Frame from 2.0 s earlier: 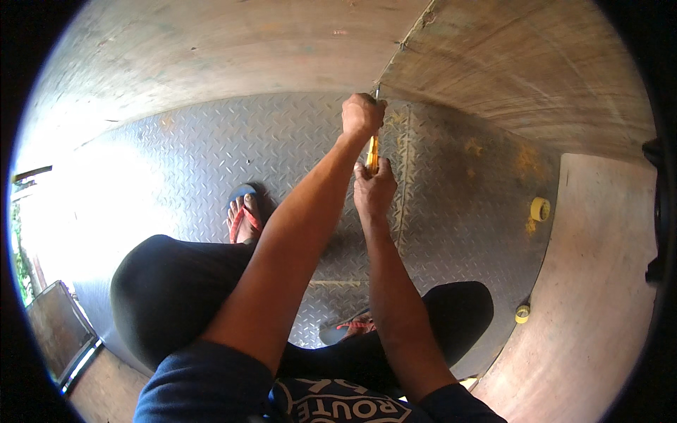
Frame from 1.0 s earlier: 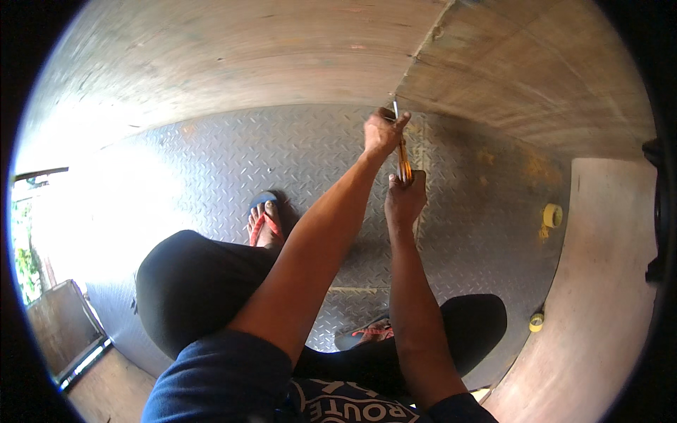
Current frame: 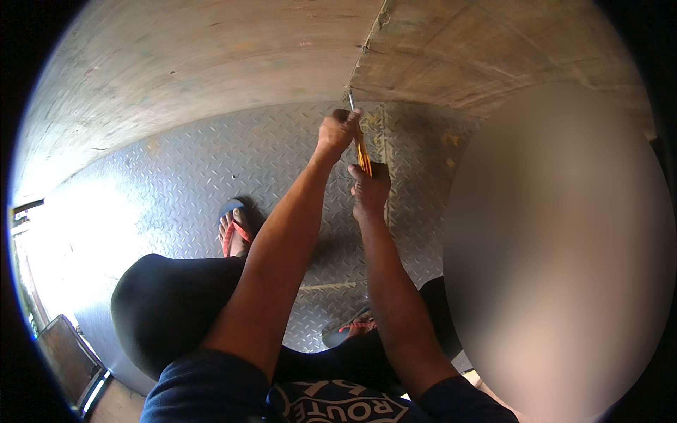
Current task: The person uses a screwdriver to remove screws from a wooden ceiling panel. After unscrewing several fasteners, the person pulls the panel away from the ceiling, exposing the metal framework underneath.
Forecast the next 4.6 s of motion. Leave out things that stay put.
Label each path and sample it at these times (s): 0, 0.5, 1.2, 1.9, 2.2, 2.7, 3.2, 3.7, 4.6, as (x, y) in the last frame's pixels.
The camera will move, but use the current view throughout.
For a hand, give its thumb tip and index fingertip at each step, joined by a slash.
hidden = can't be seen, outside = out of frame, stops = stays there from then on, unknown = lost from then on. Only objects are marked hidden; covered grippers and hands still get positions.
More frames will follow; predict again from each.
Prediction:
orange-handled screwdriver: (361, 148) (356, 146) (294, 131) (295, 135) (292, 127) (299, 132) (295, 133) (293, 133) (336, 155)
left hand: (356, 113)/(352, 120) (355, 116)/(345, 120) (292, 97)/(296, 100) (292, 95)/(299, 100) (290, 89)/(293, 93) (295, 94)/(296, 96) (289, 97)/(295, 96) (286, 98)/(294, 100) (343, 118)/(339, 122)
right hand: (355, 161)/(361, 163) (353, 158)/(356, 159) (318, 139)/(303, 151) (323, 140)/(300, 148) (305, 142)/(317, 140) (309, 149)/(322, 143) (299, 159)/(317, 155) (296, 157)/(313, 151) (327, 175)/(329, 177)

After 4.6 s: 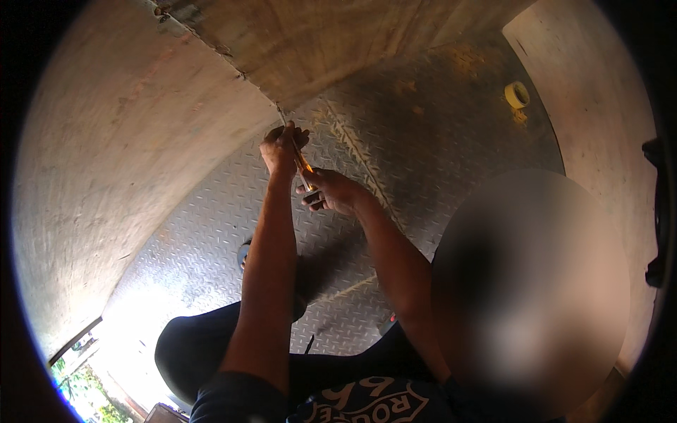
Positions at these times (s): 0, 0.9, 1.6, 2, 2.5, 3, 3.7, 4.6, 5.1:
orange-handled screwdriver: (300, 161) (299, 156) (300, 158) (300, 153) (303, 144) (333, 189) (333, 214) (327, 220) (327, 220)
left hand: (289, 124)/(292, 128) (285, 120)/(287, 122) (283, 113)/(287, 114) (283, 113)/(287, 112) (278, 101)/(280, 104) (310, 149)/(308, 151) (319, 185)/(314, 173) outside outside
right hand: (297, 184)/(304, 183) (305, 174)/(314, 173) (301, 178)/(304, 174) (292, 183)/(304, 174) (304, 166)/(318, 155) (340, 203)/(348, 192) (355, 250)/(365, 235) unknown

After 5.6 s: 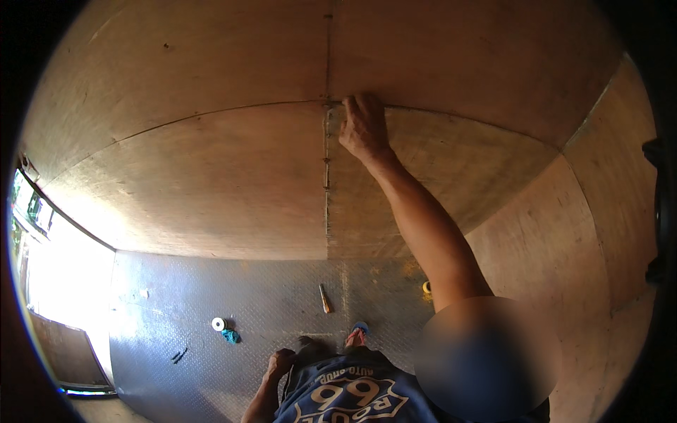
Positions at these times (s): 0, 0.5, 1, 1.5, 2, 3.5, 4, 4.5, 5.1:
left hand: (293, 357)/(292, 357) (297, 305)/(297, 300) (305, 141)/(309, 122) (320, 129)/(334, 103) (322, 118)/(334, 100) (434, 142)/(446, 114) (451, 136)/(456, 116) (455, 131)/(455, 117) (453, 130)/(455, 115)
right hand: (348, 120)/(347, 103) (344, 128)/(344, 108) (414, 133)/(406, 109) (479, 140)/(479, 114) (417, 132)/(417, 103) (512, 154)/(518, 135) (485, 145)/(494, 120) (472, 137)/(478, 121) (479, 147)/(482, 127)

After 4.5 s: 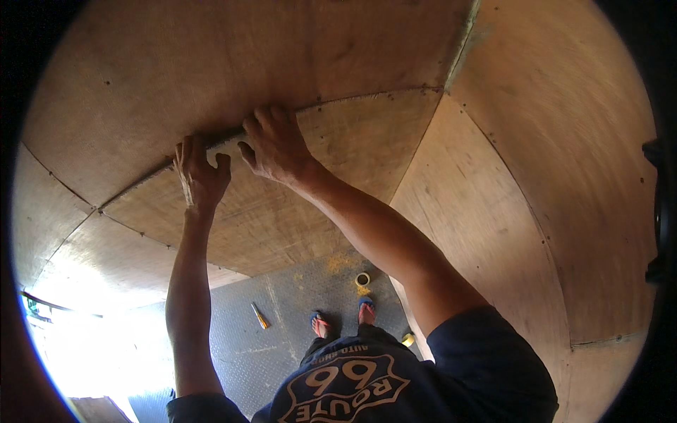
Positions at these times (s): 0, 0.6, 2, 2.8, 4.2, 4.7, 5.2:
left hand: (216, 156)/(206, 141) (215, 155)/(206, 138) (288, 375)/(288, 378) (249, 337)/(251, 338) (110, 208)/(110, 209) (105, 210)/(110, 213) (105, 211)/(109, 211)
right hand: (246, 150)/(250, 122) (260, 159)/(253, 130) (340, 252)/(348, 254) (333, 308)/(336, 301) (238, 310)/(242, 304) (203, 190)/(213, 201) (187, 160)/(187, 172)

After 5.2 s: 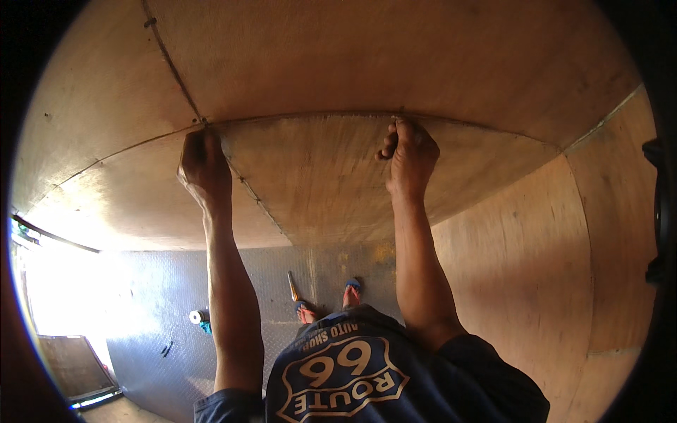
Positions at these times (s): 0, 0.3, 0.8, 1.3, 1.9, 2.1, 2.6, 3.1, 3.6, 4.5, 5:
orange-handled screwdriver: (293, 287) (293, 287) (293, 287) (293, 287) (296, 294) (307, 300) (334, 248) (413, 213) (522, 223) (544, 173) (548, 175)
left hand: (208, 131)/(208, 133) (210, 131)/(206, 126) (234, 302)/(232, 302) (297, 307)/(295, 309) (305, 302)/(301, 303) (319, 307)/(319, 302) (326, 233)/(329, 225) (395, 171)/(398, 165) (524, 187)/(522, 187) (532, 137)/(533, 137) (536, 140)/(537, 139)
right hand: (401, 118)/(392, 131) (405, 119)/(401, 125) (430, 128)/(429, 133) (376, 320)/(377, 301) (366, 318)/(367, 298) (330, 316)/(333, 297) (340, 272)/(344, 249) (416, 248)/(427, 224) (514, 244)/(519, 236) (552, 191)/(548, 184) (555, 192)/(548, 187)

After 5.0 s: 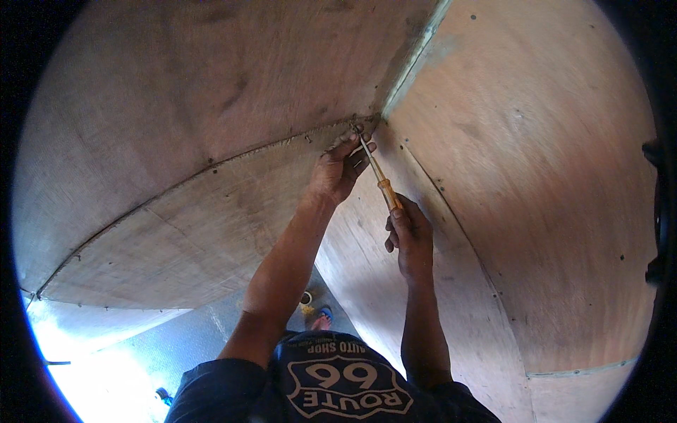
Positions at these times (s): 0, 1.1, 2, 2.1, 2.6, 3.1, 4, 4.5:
orange-handled screwdriver: (383, 182) (394, 183) (396, 186) (392, 192) (392, 192) (385, 187) (397, 221) (358, 199)
left hand: (352, 135)/(359, 130) (381, 154)/(392, 161) (388, 148)/(390, 162) (385, 150)/(389, 164) (374, 152)/(389, 153) (367, 142)/(374, 141) (341, 180)/(351, 174) (320, 152)/(327, 144)
right hand: (396, 208)/(391, 199) (420, 201)/(410, 198) (410, 220)/(418, 203) (418, 221)/(404, 211) (414, 220)/(405, 217) (400, 228)/(406, 216) (413, 257)/(415, 244) (380, 237)/(380, 222)

